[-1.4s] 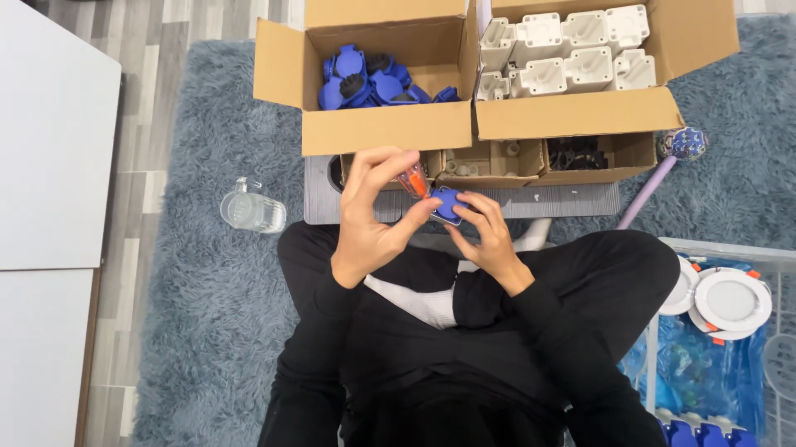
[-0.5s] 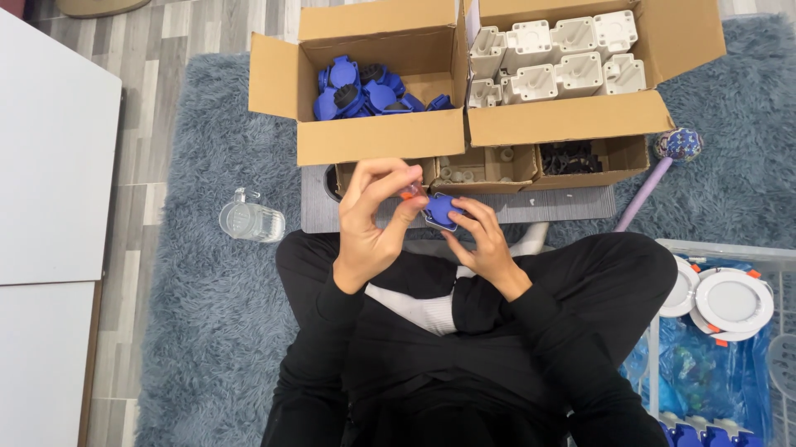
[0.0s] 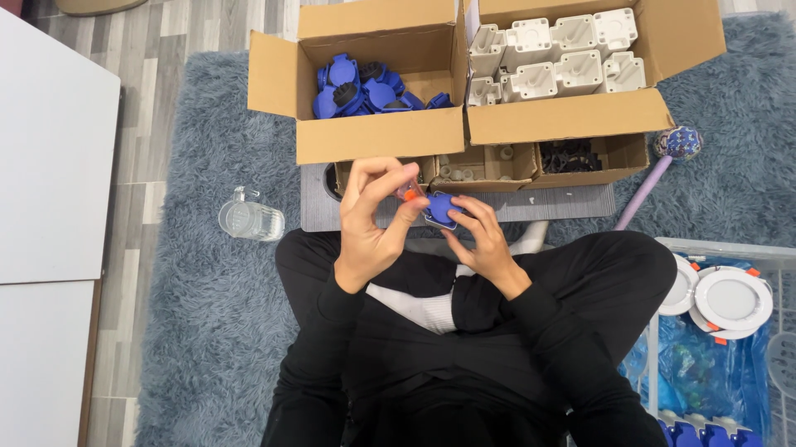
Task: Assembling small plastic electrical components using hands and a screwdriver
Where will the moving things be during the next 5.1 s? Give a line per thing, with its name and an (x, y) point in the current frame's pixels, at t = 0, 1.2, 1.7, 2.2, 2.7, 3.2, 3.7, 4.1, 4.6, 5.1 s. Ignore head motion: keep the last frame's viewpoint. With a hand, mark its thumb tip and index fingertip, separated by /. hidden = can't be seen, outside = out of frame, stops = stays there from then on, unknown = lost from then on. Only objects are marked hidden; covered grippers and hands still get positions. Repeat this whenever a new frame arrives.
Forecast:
left hand: (424, 198)/(416, 163) (428, 199)/(425, 164) (428, 199)/(426, 164) (430, 199)/(426, 164) (434, 200)/(424, 163) (436, 204)/(424, 165) (433, 202)/(424, 165) (438, 204)/(426, 164) (442, 207)/(429, 165) (435, 204)/(431, 165)

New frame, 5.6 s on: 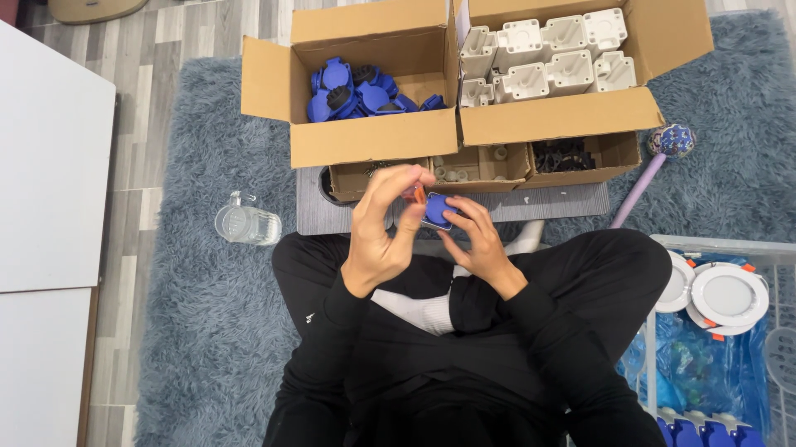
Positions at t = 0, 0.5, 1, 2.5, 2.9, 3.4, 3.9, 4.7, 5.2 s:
orange-handled screwdriver: (419, 194) (421, 192) (421, 191) (417, 193) (415, 188) (341, 176) (371, 171) (318, 205) (333, 248)
small metal screw: hidden hidden hidden hidden hidden hidden hidden (400, 179) (436, 237)
left hand: (426, 204)/(423, 164) (427, 202)/(424, 163) (431, 202)/(426, 162) (429, 201)/(420, 163) (425, 201)/(414, 155) (348, 179)/(291, 161) (383, 168)/(349, 158) (319, 204)/(243, 210) (325, 247)/(243, 238)
right hand: (439, 229)/(443, 210) (438, 229)/(442, 211) (439, 230)/(442, 210) (440, 229)/(443, 210) (440, 230)/(443, 211) (440, 229)/(443, 212) (439, 230)/(442, 212) (437, 233)/(441, 211) (444, 247)/(438, 226)

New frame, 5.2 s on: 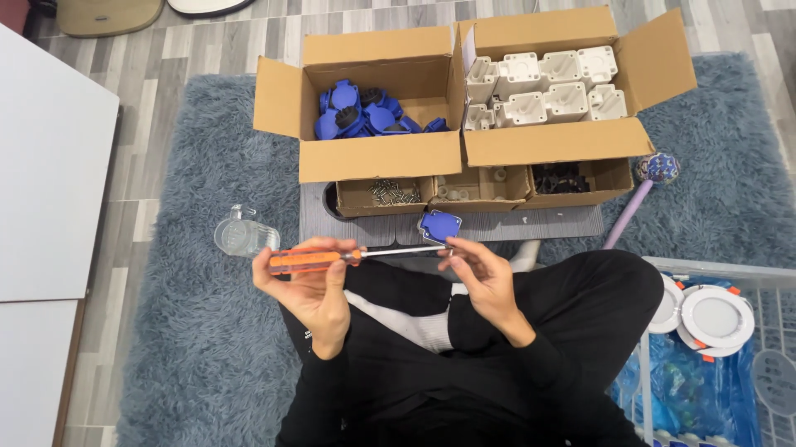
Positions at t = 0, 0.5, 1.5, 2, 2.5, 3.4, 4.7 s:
orange-handled screwdriver: (348, 256) (352, 263) (359, 263) (340, 262) (335, 257) (399, 219) (438, 237)
small metal screw: (449, 247) (450, 257) (455, 258) (443, 259) (416, 259) (433, 234) hidden
left hand: (340, 254)/(261, 243) (342, 263)/(271, 250) (354, 263)/(284, 250) (331, 260)/(252, 248) (336, 261)/(259, 239) (416, 230)/(374, 189) (450, 239)/(450, 208)
right hand: (451, 258)/(446, 238) (453, 261)/(448, 252) (461, 261)/(464, 257) (445, 266)/(446, 247) (442, 249)/(433, 227) (436, 244)/(446, 224) (437, 249)/(446, 229)

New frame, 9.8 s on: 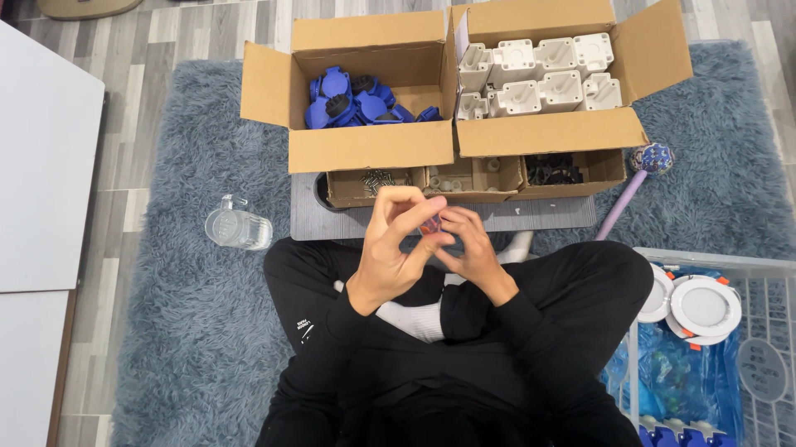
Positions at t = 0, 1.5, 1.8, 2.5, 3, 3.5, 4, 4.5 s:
left hand: (449, 235)/(446, 196) (437, 233)/(450, 200) stops

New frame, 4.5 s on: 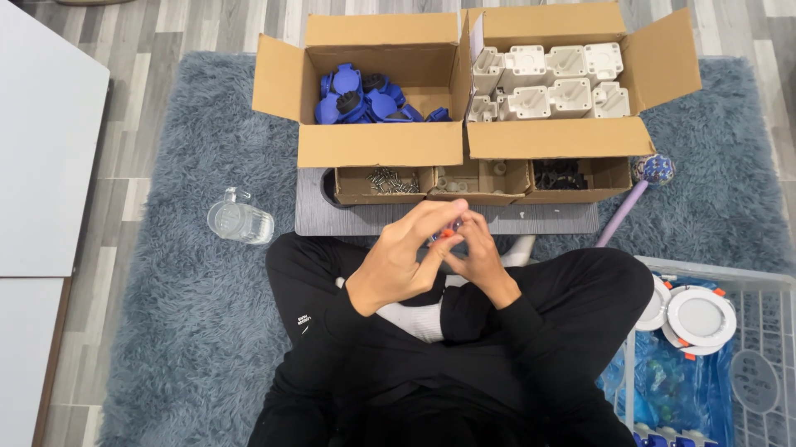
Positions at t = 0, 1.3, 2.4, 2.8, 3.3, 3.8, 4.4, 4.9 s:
orange-handled screwdriver: (445, 232) (445, 391) (431, 383) stops
white socket with blue lid: (446, 230) (441, 231) (448, 302) (443, 306) (446, 301) (444, 314) (450, 297) (444, 306)
left hand: (456, 236)/(465, 202) (455, 397)/(466, 371) (445, 328)/(442, 278) (433, 299)/(441, 277) (449, 326)/(448, 287) (433, 294)/(446, 288) (448, 318)/(445, 280) (439, 309)/(443, 283)
right hand: (434, 244)/(448, 233) (438, 246)/(457, 205) (452, 314)/(454, 279) (444, 329)/(449, 281) (458, 307)/(453, 279) (455, 330)/(447, 293) (456, 313)/(458, 278) (451, 326)/(449, 285)

